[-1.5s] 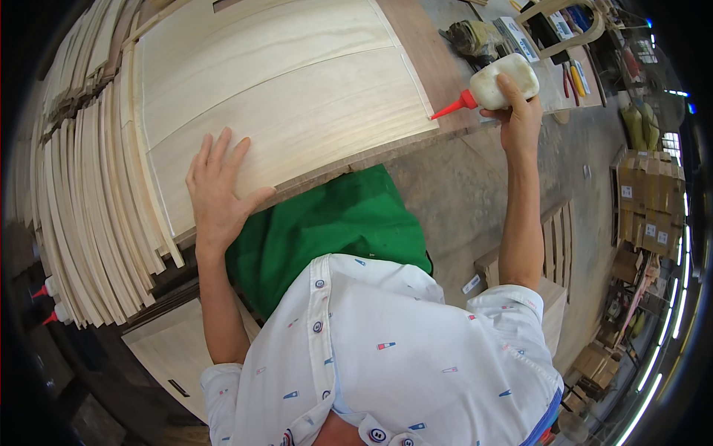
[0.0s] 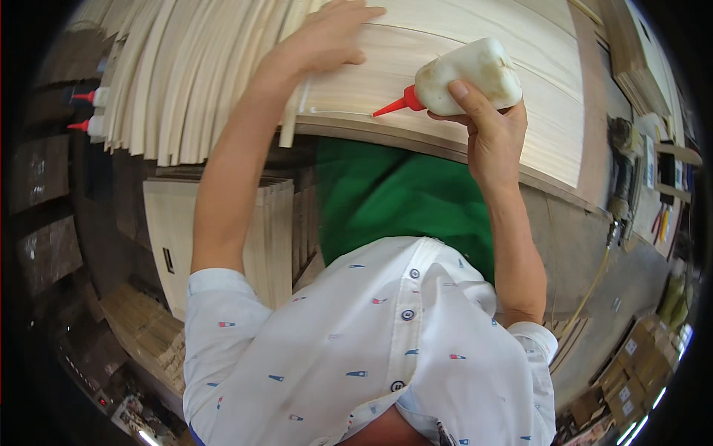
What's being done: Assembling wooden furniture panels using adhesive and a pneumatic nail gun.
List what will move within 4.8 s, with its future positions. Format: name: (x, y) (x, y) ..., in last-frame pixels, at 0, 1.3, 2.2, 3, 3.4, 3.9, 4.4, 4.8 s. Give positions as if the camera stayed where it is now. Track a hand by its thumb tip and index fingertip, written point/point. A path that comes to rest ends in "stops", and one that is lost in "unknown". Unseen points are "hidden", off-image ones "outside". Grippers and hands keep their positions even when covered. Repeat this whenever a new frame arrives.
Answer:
white glue bottle with red nozzle: (462, 80) (674, 156) (628, 95) stops
long light wooden strip: hidden hidden hidden outside outside outside (323, 0) (321, 1)
left hand: (360, 59)/(379, 9) (299, 56)/(302, 24) outside outside (278, 104)/(288, 91) (336, 145)/(323, 119) (312, 127)/(300, 101) (310, 122)/(297, 96)
right hand: (457, 78)/(466, 60) (677, 152)/(677, 142) (586, 91)/(586, 81) (525, 66)/(521, 59) outside (359, 10)/(362, 6) (325, 13)/outside (323, 11)/outside

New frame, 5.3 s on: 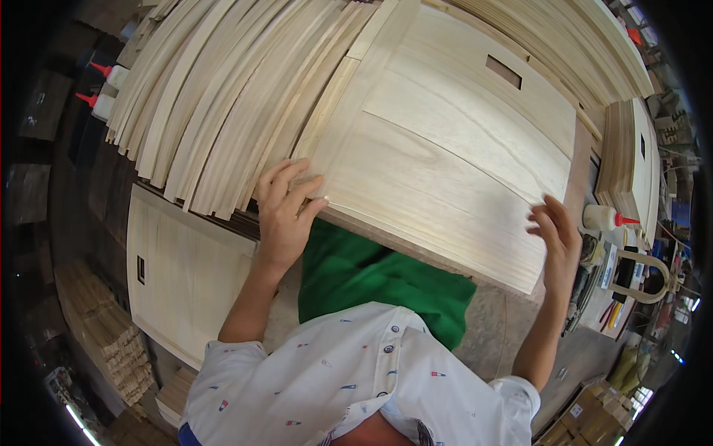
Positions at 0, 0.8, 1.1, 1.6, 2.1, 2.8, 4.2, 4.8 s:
pneumatic nail gun: (586, 268) (586, 268) (586, 268) (579, 268) (549, 259) (392, 11) (349, 80) (346, 244)
long light wooden strip: (355, 89) (327, 120) (330, 116) (307, 89) (305, 122) (322, 123) (320, 122) (303, 112)
left hand: (320, 204)/(317, 181) (389, 45)/(388, 26) (389, 35)/(381, 28) (354, 35)/(355, 17) (351, 54)/(351, 34) (355, 54)/(358, 37) (354, 55)/(351, 35) (278, 190)/(296, 169)
right hand: (543, 213)/(543, 196) (582, 279)/(588, 275) (593, 274)/(596, 274) (585, 268)/(592, 267) (544, 273)/(564, 268) (437, 15)/(448, 28) (445, 98)/(454, 107) (448, 228)/(455, 226)

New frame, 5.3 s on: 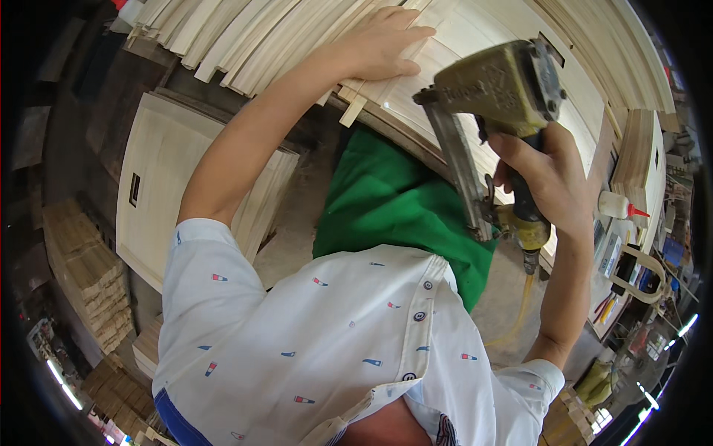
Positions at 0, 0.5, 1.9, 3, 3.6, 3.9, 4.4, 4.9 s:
pneumatic nail gun: (499, 123) (472, 111) (520, 120) (575, 154) (579, 164) (578, 172) (597, 146) outside
long light wooden strip: (432, 13) hidden (463, 5) (441, 25) (439, 27) (437, 29) (439, 26) (439, 22)
left hand: (419, 59)/(438, 28) (433, 63)/(443, 36) (417, 70)/(422, 27) (469, 6)/(470, 1) (470, 4)/(469, 2) (470, 3)/(467, 2) outside (440, 2)/outside
right hand: (496, 140)/(498, 142) (470, 130)/(476, 132) (518, 148)/(515, 134) (574, 169)/(572, 169) (579, 177)/(576, 179) (578, 186)/(575, 184) (599, 154)/(596, 158) outside

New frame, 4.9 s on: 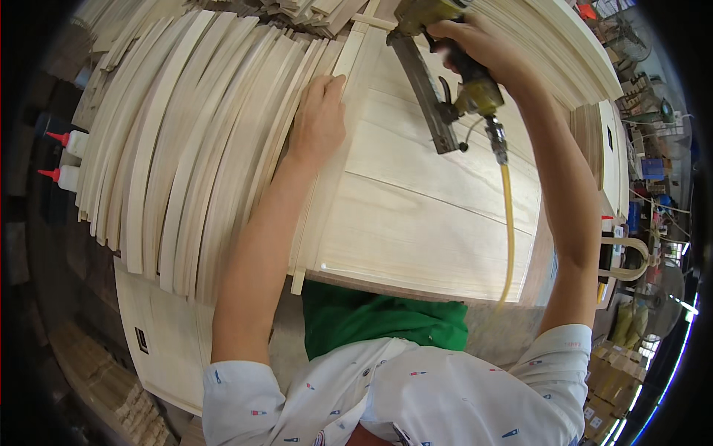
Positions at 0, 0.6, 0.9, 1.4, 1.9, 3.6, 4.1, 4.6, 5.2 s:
pneumatic nail gun: (446, 56) (432, 53) (430, 75) (422, 99) (413, 138) (568, 286) stops
right hand: (430, 27)/(435, 36) (417, 23)/(417, 29) (415, 48)/(413, 51) (409, 80)/(420, 86) (410, 135)/(419, 142) (571, 284)/(569, 289) (569, 287)/(565, 290) (568, 289)/(566, 291) (562, 284)/(562, 293)

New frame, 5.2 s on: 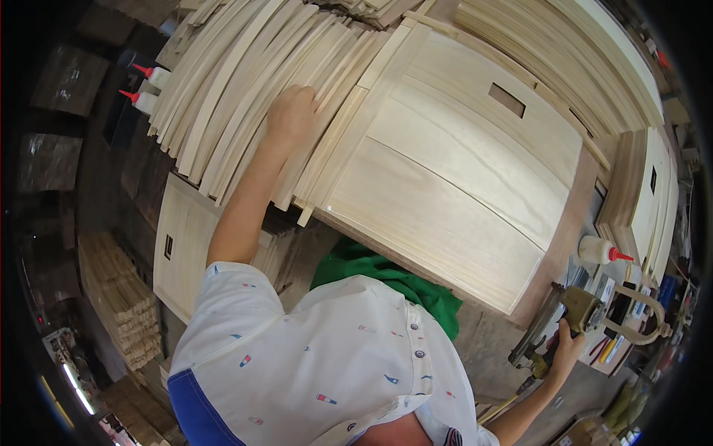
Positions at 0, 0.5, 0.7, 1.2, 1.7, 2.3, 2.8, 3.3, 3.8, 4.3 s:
pneumatic nail gun: (566, 321) (564, 323) (563, 321) (560, 326) (561, 329) (562, 331) (607, 256) (603, 160) (600, 159) (592, 129)
long light wooden strip: (321, 103) (347, 76) (428, 91) (528, 93) (524, 78) (528, 86) (521, 84) (523, 85) (516, 77) (509, 72)
left hand: (317, 99)/(310, 93) (326, 87)/(326, 82) (399, 101)/(396, 85) (529, 104)/(535, 99) (521, 88)/(529, 84) (514, 88)/(519, 86) (508, 82)/(513, 79) (510, 85)/(514, 65) (491, 81)/(492, 57) (447, 71)/(437, 43)
right hand: (565, 319)/(563, 328) (565, 321)/(562, 330) (562, 319)/(559, 325) (557, 327)/(555, 331) (558, 329)/(555, 334) (555, 329)/(551, 336) (608, 255)/(603, 261) (605, 149)/(602, 159) (603, 151)/(600, 162) (589, 122)/(590, 134)

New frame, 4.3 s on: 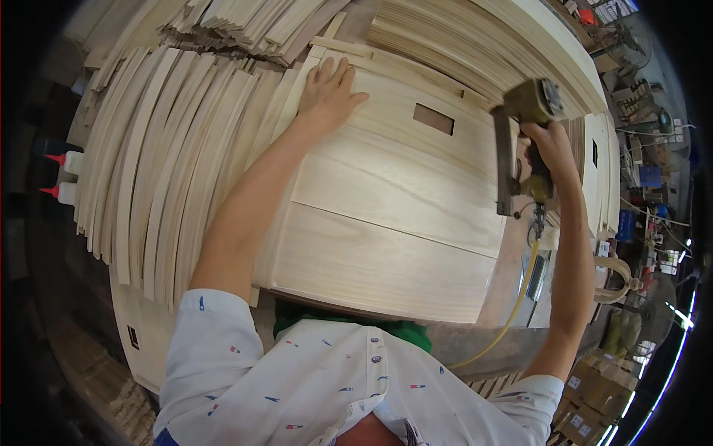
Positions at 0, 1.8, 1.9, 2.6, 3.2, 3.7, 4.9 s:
pneumatic nail gun: (528, 132) (496, 116) (497, 116) (538, 152) (552, 339) (538, 352) (507, 354)
long light wooden strip: hidden hidden hidden (121, 157) (384, 304) (383, 293) (405, 292)
left hand: (363, 97)/(348, 67) (271, 128)/(271, 110) (243, 135)/(243, 117) (134, 152)/(122, 141) (385, 303)/(397, 300) (379, 298)/(391, 295) (453, 310)/(466, 305)
right hand: (525, 125)/(525, 136) (497, 103)/(501, 111) (498, 103)/(502, 111) (543, 141)/(542, 151) (553, 347)/(555, 342) (540, 355)/(540, 353) (504, 360)/(505, 358)

